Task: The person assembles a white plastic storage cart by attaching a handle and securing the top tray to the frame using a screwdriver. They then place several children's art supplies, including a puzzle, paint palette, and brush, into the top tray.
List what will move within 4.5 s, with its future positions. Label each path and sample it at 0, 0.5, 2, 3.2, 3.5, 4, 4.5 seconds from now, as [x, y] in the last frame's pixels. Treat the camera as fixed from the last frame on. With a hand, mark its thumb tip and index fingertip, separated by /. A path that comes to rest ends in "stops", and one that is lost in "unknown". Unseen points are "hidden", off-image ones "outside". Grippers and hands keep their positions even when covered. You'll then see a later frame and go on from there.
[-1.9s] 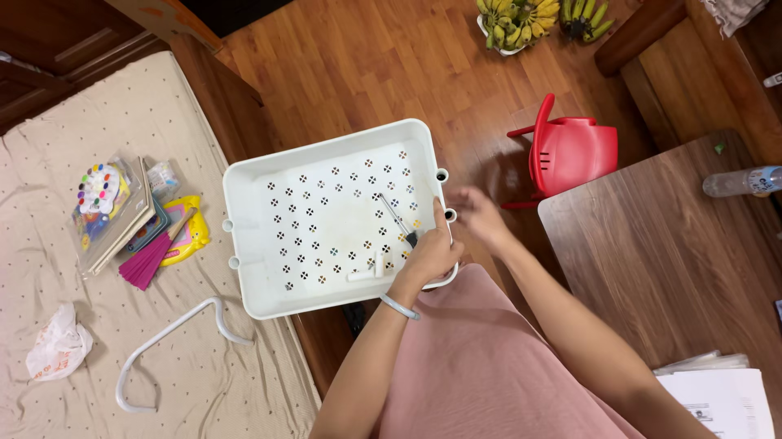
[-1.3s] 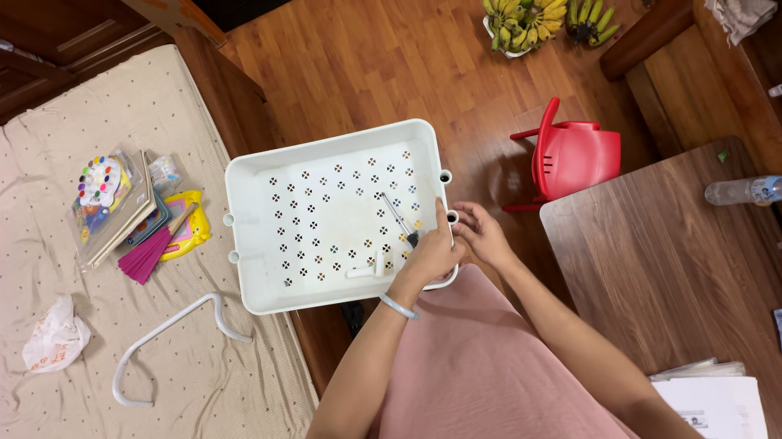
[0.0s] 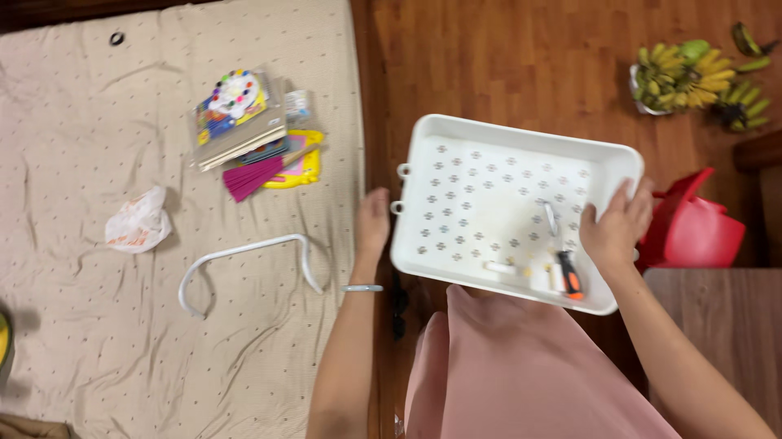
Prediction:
small white plastic peg: [555, 278] [555, 278] [555, 278] [595, 268] [661, 278] [692, 261] [680, 265]
small white plastic peg: [500, 267] [500, 267] [500, 267] [510, 255] [512, 252] [533, 258] [535, 259]
left hand: [384, 194]/[385, 188] [408, 195]/[414, 193] [423, 213]/[403, 187] [499, 265]/[499, 255] [510, 258]/[505, 249] [533, 264]/[527, 255] [535, 265]/[530, 253]
right hand: [588, 209]/[623, 181] [420, 165]/[418, 156] [615, 247]/[666, 229] [595, 266]/[592, 259] [675, 278]/[660, 267] [697, 264]/[700, 240] [670, 262]/[662, 236]

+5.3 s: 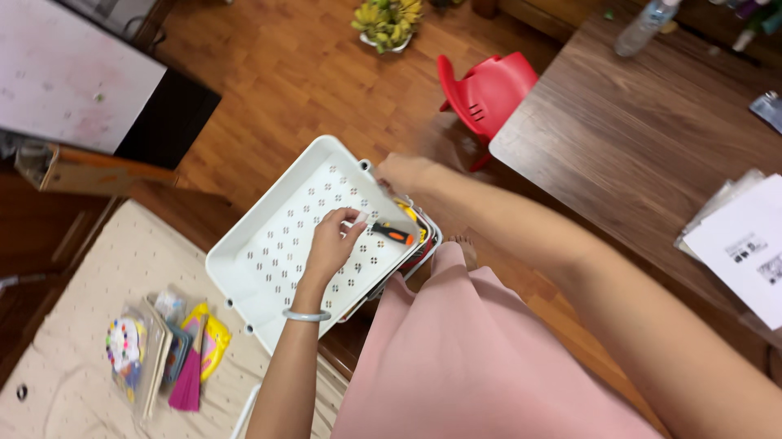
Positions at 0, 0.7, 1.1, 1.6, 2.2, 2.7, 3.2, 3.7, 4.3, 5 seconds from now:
small white plastic peg: [357, 221] [356, 216] [358, 214] [318, 220] [213, 302] [228, 308] [234, 306] hidden hidden [256, 296]
left hand: [364, 225]/[359, 216] [362, 221]/[357, 214] [361, 221]/[357, 214] [320, 232]/[319, 221] [206, 333]/[207, 321] [225, 311]/[231, 299] [239, 296]/[246, 288] [244, 294]/[250, 285] [229, 299]/[225, 291] [241, 373]/[231, 367]
right hand: [392, 190]/[386, 186] [392, 189]/[388, 188] [379, 184]/[381, 184] [303, 210]/[320, 211] [215, 294]/[220, 286] [228, 305]/[232, 293] [235, 306]/[242, 295] [246, 302]/[249, 288] [253, 297]/[262, 283] [384, 196]/[381, 177]

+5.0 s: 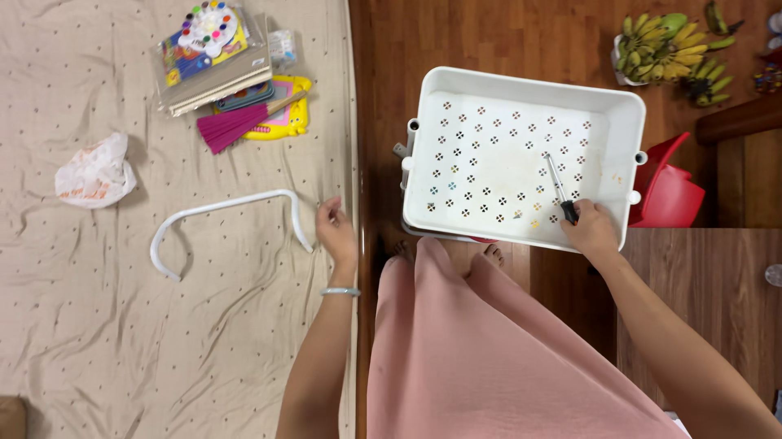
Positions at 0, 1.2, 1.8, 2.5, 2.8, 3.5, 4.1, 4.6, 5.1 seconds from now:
white U-shaped cart handle: [227, 202] [211, 206] [374, 57] [676, 32] [628, 29] [580, 39] [593, 34] [587, 40] [583, 60]
left hand: [337, 211]/[337, 199] [286, 222]/[285, 220] [497, 216]/[501, 189] [465, 103]/[462, 110] [460, 90]/[450, 97] [438, 120]/[436, 120] [445, 112]/[437, 126] [439, 129]/[434, 134] [440, 111]/[431, 123]
right hand: [563, 223]/[577, 208] [539, 213]/[552, 211] [506, 138]/[485, 141] outside outside/[774, 103] [737, 91]/[731, 69] [750, 88]/[741, 69] [742, 89]/[732, 74] [709, 108]/[684, 123]

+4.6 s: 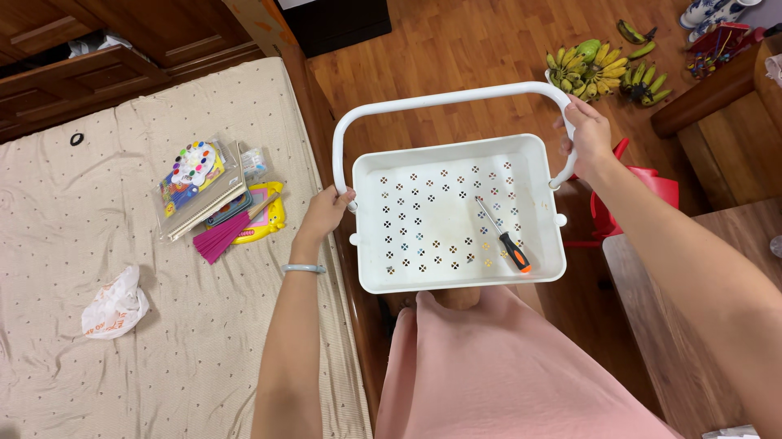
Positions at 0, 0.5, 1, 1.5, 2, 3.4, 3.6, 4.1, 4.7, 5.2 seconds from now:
black and orange screwdriver: [503, 237] [503, 237] [503, 237] [496, 239] [512, 240] [505, 244] [505, 244] [519, 271] [569, 346] [564, 342]
white U-shaped cart handle: [445, 98] [450, 112] [443, 110] [439, 121] stops
small metal screw: hidden hidden hidden [464, 262] hidden [433, 219] [434, 216] [467, 229] [588, 285] [572, 284]
left hand: [352, 194]/[351, 198] [350, 178]/[348, 188] [346, 181]/[343, 188] [427, 223]/[424, 214] [463, 266]/[459, 261] [429, 218]/[436, 215] [429, 216]/[437, 213] [462, 224]/[468, 225] [582, 276]/[589, 279] [574, 282]/[579, 282]
right hand: [571, 106]/[563, 96] [562, 123]/[552, 137] [552, 124]/[561, 119] [492, 253]/[503, 224] [522, 251]/[516, 244] [520, 257]/[511, 243] [520, 258]/[513, 240] [540, 291]/[537, 273] [569, 389]/[596, 380] [579, 380]/[600, 375]

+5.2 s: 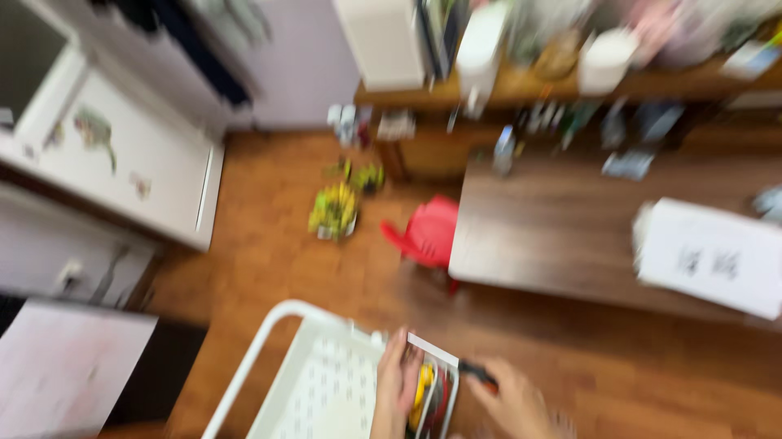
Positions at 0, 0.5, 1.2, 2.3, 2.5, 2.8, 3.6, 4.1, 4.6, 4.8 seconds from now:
black and orange screwdriver: [461, 365] [443, 375] [423, 378] [421, 393] [422, 383] [420, 388] [412, 391] [410, 387] stops
left hand: [399, 339]/[405, 332] [353, 368]/[346, 364] [358, 355]/[357, 348] [364, 350]/[365, 344] [364, 349]/[365, 344] [360, 351]/[361, 345] [351, 353]/[355, 344] [347, 354]/[349, 347] stops
right hand: [473, 383]/[474, 362] [453, 387]/[452, 371] [434, 390]/[434, 377] [430, 396]/[432, 406] [425, 383]/[433, 381] [426, 387]/[429, 395] [418, 393]/[419, 405] [411, 384]/[420, 402] [414, 377]/[417, 393] [417, 382]/[421, 398]

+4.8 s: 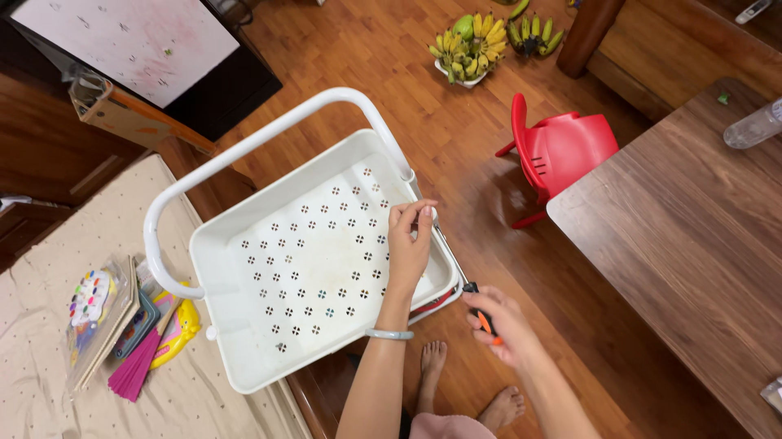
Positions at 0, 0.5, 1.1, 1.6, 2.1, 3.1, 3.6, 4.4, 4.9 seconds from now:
right hand: [476, 289]/[467, 304] [473, 290]/[463, 303] [470, 290]/[465, 298] [473, 292]/[477, 294] [470, 293]/[462, 300] [474, 289]/[476, 287] [473, 290]/[464, 295] [476, 282]/[463, 292] [483, 278]/[469, 288]

